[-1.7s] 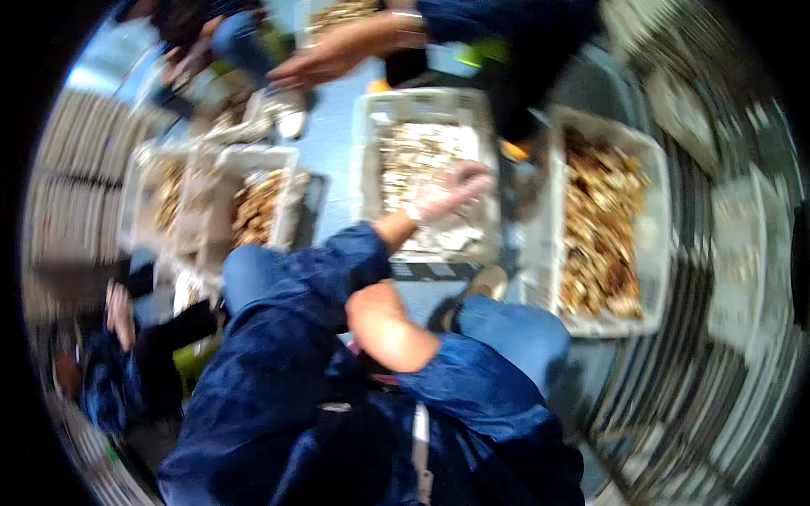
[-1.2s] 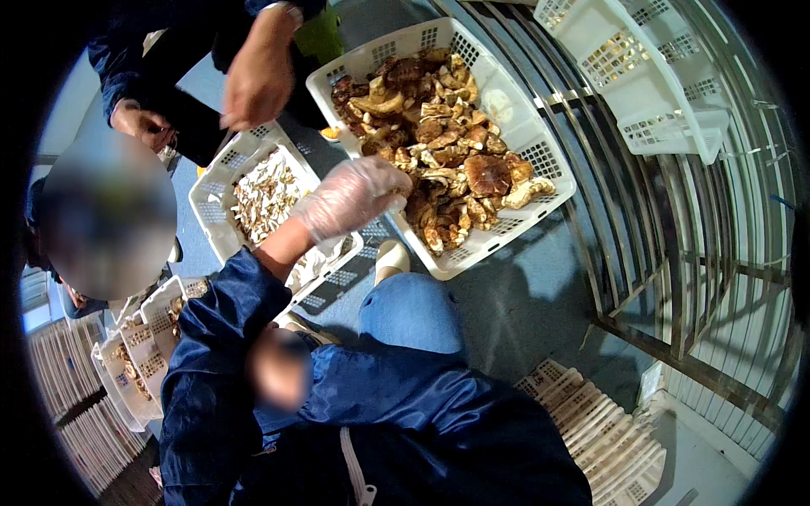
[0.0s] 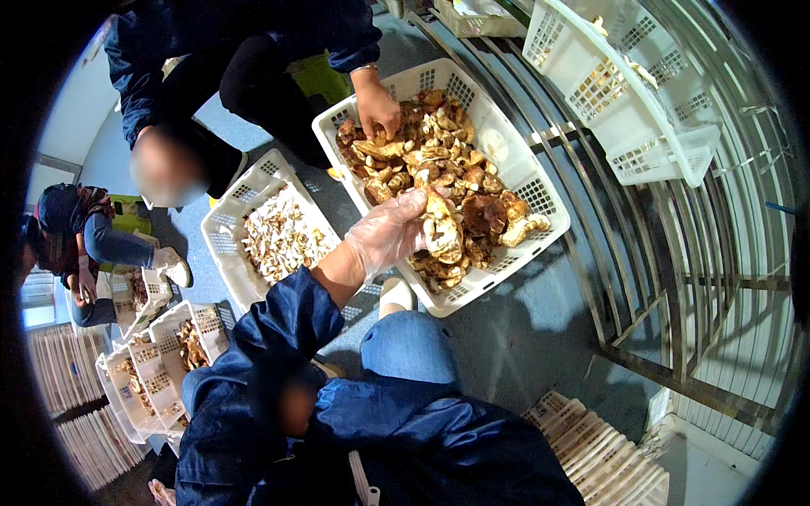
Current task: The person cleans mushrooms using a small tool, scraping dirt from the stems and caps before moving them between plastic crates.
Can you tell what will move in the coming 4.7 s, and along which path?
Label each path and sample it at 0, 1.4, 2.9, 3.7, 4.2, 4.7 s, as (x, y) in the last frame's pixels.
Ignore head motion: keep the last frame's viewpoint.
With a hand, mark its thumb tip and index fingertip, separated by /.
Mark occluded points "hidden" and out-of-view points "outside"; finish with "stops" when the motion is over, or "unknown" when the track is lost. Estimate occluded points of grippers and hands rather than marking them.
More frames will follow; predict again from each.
large brown mushroom: (440, 228) (348, 204) hidden hidden hidden hidden
small brown-capped mushroom: hidden hidden hidden (420, 211) (327, 207) (159, 288)
left hand: (421, 190)/(441, 192) (319, 196)/(329, 193) (324, 209)/(324, 191) (392, 205)/(391, 216) (292, 211)/(312, 222) (165, 313)/(169, 291)
right hand: (265, 405)/(267, 397) (300, 411)/(306, 406) (274, 395)/(269, 387) (249, 404)/(249, 395) (274, 401)/(273, 396) (239, 323)/(245, 314)

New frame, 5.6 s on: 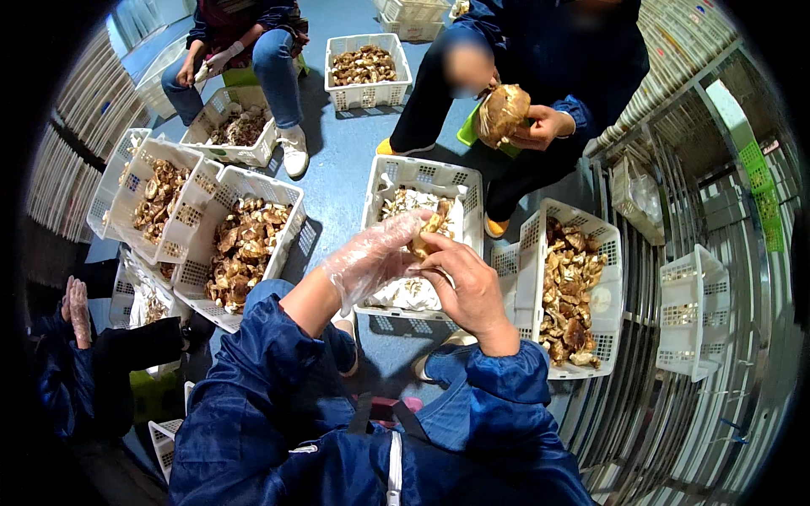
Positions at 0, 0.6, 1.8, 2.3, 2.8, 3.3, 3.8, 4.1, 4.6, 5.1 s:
small brown-capped mushroom: (428, 231) (434, 232) (430, 242) (425, 235) (425, 241) (426, 238) (426, 247) stops
small metal scraping knife: hidden (443, 249) (453, 237) (467, 236) (438, 246) (437, 245) (473, 221) (468, 234) (435, 256) (438, 249)
left hand: (412, 219)/(430, 214) (431, 248)/(437, 217) (432, 255)/(437, 229) (420, 237)/(430, 219) (424, 247)/(428, 224) (429, 250)/(430, 223) (412, 240)/(424, 226) (411, 241)/(425, 229) (418, 243)/(431, 233) (418, 241)/(430, 230)
right hand: (431, 270)/(434, 261) (451, 255)/(455, 245) (466, 245)/(472, 239) (473, 246)/(478, 240) (441, 256)/(445, 245) (443, 256)/(447, 246) (482, 235)/(488, 231) (477, 243)/(481, 241) (440, 263)/(444, 251) (445, 258)/(449, 247)

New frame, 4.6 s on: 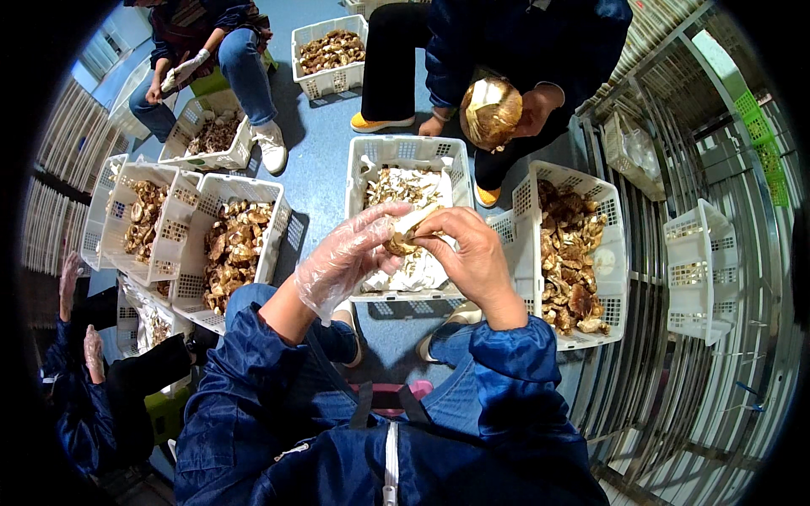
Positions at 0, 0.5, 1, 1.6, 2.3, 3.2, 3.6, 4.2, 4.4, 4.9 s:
small brown-capped mushroom: (405, 231) (406, 230) (406, 229) (406, 224) (408, 223) (409, 224) (408, 222) (408, 216) (416, 215) (415, 214)
small metal scraping knife: (414, 237) (416, 228) (417, 228) (440, 210) (431, 225) (417, 231) (416, 231) (418, 222) (429, 223) (450, 200)
right hand: (421, 243)/(423, 230) (424, 237)/(427, 226) (426, 233)/(430, 226) (448, 219)/(456, 214) (438, 231)/(444, 222) (424, 238)/(429, 229) (424, 240)/(428, 230) (427, 233)/(429, 225) (434, 228)/(436, 220) (459, 212)/(466, 207)

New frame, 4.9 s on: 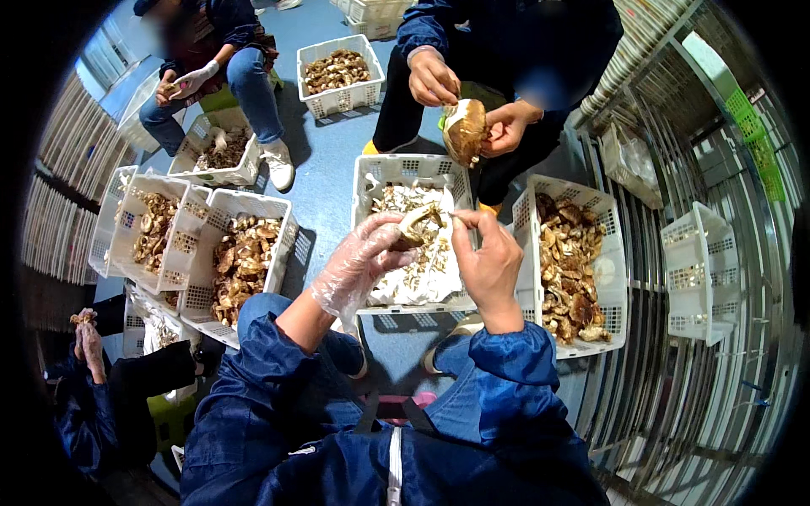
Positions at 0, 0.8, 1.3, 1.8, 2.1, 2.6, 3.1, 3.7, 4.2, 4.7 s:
small brown-capped mushroom: (416, 228) (420, 237) (403, 241) (417, 248) (418, 244) (415, 242) (413, 243) (408, 245) (423, 238) (395, 236)
small metal scraping knife: (448, 214) (427, 234) (458, 224) (428, 251) (431, 246) (429, 242) (427, 241) (459, 216) (456, 233) (424, 241)
left hand: (394, 227)/(405, 219) (407, 237)/(414, 232) (385, 217)/(410, 224) (395, 226)/(424, 235) (393, 226)/(421, 231) (391, 223)/(420, 231) (391, 227)/(419, 233) (386, 219)/(417, 233) (395, 219)/(428, 233) (371, 212)/(412, 221)
right hand: (457, 225)/(463, 220) (435, 240)/(441, 235) (463, 230)/(469, 224) (435, 256)/(442, 249) (440, 255)/(443, 247) (437, 255)/(442, 246) (433, 250)/(439, 244) (473, 228)/(479, 227) (461, 240)/(463, 232) (434, 246)/(437, 237)

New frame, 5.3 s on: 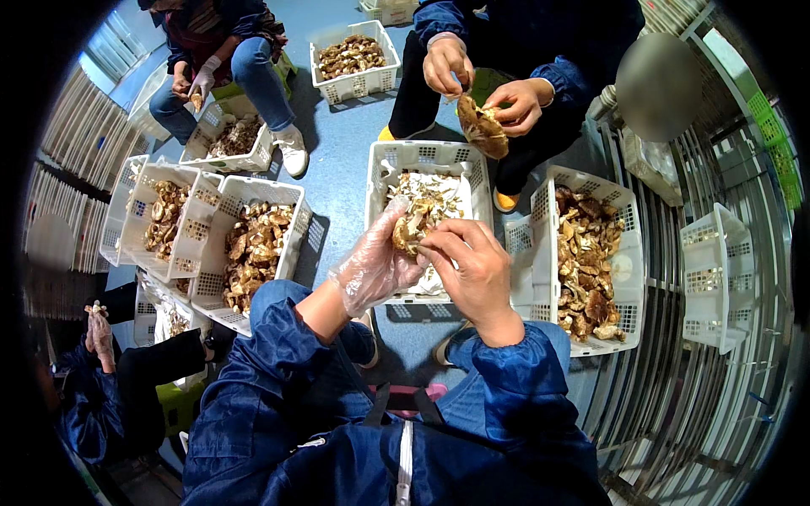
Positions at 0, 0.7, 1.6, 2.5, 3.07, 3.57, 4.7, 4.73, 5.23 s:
small brown-capped mushroom: (413, 229) (416, 231) (404, 229) (421, 228) (418, 225) (418, 225) (422, 181) stops
small metal scraping knife: (420, 244) (431, 228) (475, 204) (444, 218) (448, 216) (453, 213) (455, 190) (456, 190) (459, 210)
left hand: (399, 200)/(432, 210) (405, 204)/(431, 215) (391, 203)/(420, 224) (416, 218)/(418, 222) (423, 226)/(417, 224) (422, 223)/(420, 223) (408, 180)/(427, 172) (408, 180)/(427, 172) (411, 179)/(435, 176)
right hand: (428, 251)/(431, 239) (436, 240)/(443, 230) (477, 217)/(484, 214) (452, 227)/(458, 221) (454, 220)/(459, 217) (457, 219)/(461, 215) (459, 201)/(465, 194) (460, 203)/(467, 196) (450, 215)/(453, 203)

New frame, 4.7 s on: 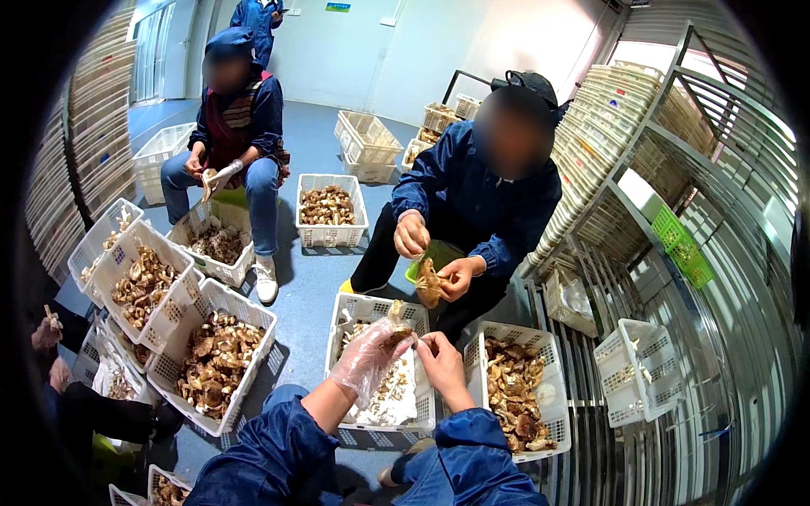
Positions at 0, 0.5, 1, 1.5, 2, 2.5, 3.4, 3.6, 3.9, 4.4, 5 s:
small metal scraping knife: (415, 336) (414, 352) (418, 350) (417, 358) (416, 333) (418, 332) (411, 337) (408, 341) stops
left hand: (388, 325)/(399, 321) (392, 324)/(406, 324) (388, 320)/(396, 314) (386, 330)/(395, 318) (396, 338)/(392, 314) (409, 349)/(402, 319) (385, 330)/(397, 329) (383, 330)/(396, 328) (388, 332)/(400, 329) (408, 353)/(394, 320) (404, 351)/(395, 327)

